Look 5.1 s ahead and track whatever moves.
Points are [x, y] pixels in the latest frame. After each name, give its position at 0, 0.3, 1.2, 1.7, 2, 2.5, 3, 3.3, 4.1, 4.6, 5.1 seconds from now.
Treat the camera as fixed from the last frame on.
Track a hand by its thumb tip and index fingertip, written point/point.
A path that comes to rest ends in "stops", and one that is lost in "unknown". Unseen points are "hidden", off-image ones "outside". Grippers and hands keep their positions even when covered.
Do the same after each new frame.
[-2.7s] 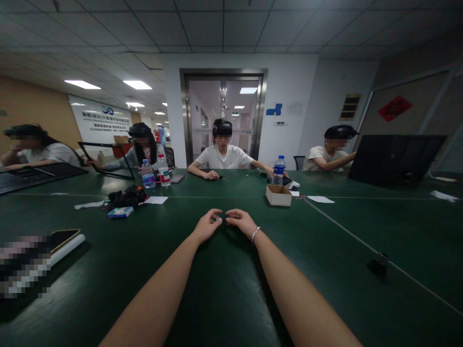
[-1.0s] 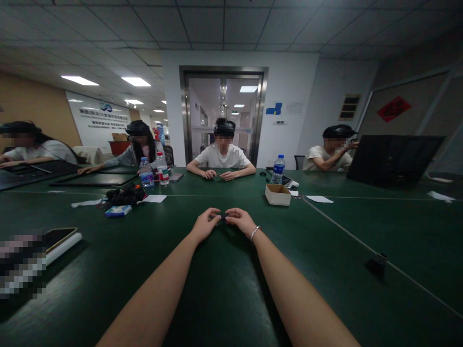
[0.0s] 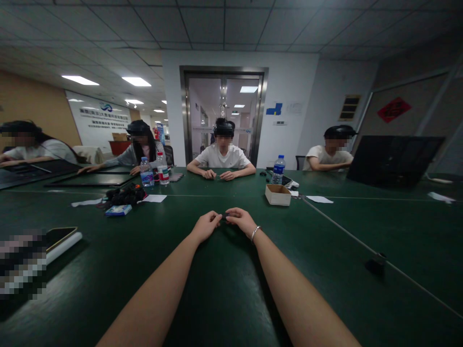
left hand: [221, 216]/[221, 221] [221, 214]/[221, 214] [218, 215]/[220, 211] [221, 218]/[222, 215] [221, 217]/[223, 216] [221, 219]/[222, 215] stops

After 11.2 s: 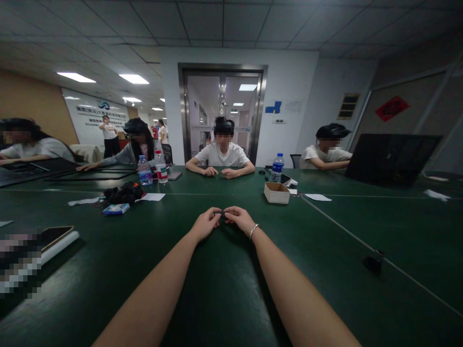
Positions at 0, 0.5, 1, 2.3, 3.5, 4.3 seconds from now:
small black and silver part: [222, 216] [223, 215] [221, 216] [221, 215] [177, 209] [88, 227]
small black and silver part: [374, 261] [374, 261] [374, 261] [374, 261] [374, 261] [304, 208]
left hand: [220, 216]/[222, 211] [221, 217]/[222, 211] [220, 213]/[219, 218] [219, 212]/[219, 219] [180, 210]/[177, 211] [102, 226]/[92, 230]
right hand: [224, 215]/[224, 212] [224, 215]/[224, 212] [224, 216]/[224, 212] [225, 215]/[225, 212] [220, 219]/[217, 218] [295, 212]/[293, 210]

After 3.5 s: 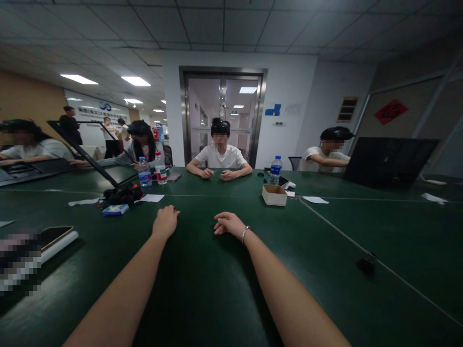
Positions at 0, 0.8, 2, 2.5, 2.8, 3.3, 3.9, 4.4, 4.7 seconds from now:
small black and silver part: [175, 210] [87, 227] [113, 213] [92, 229] stops
small black and silver part: [367, 264] [300, 210] [268, 221] [229, 216] [224, 217] [223, 218] stops
left hand: [179, 211]/[175, 212] [101, 226]/[92, 230] [122, 221]/[111, 221] [228, 218]/[230, 213] [225, 219]/[225, 215] [220, 219]/[220, 216] [219, 215]/[218, 220] [219, 214]/[216, 223] [219, 214]/[216, 224]
right hand: [217, 220]/[215, 219] [291, 214]/[290, 212] [261, 227]/[263, 226] [227, 221]/[229, 219] [224, 223]/[223, 219] [222, 222]/[223, 216] stops

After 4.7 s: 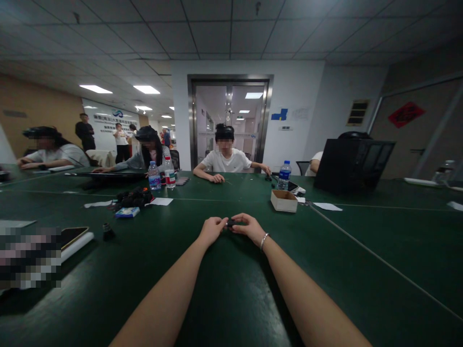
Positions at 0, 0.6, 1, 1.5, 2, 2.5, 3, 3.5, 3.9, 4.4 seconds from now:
left hand: [228, 219]/[225, 229] [230, 223]/[228, 220] [229, 221]/[227, 226] [228, 217]/[225, 231] [230, 224]/[228, 223] [228, 221]/[228, 219] [226, 217]/[226, 224] [229, 221]/[227, 217] stops

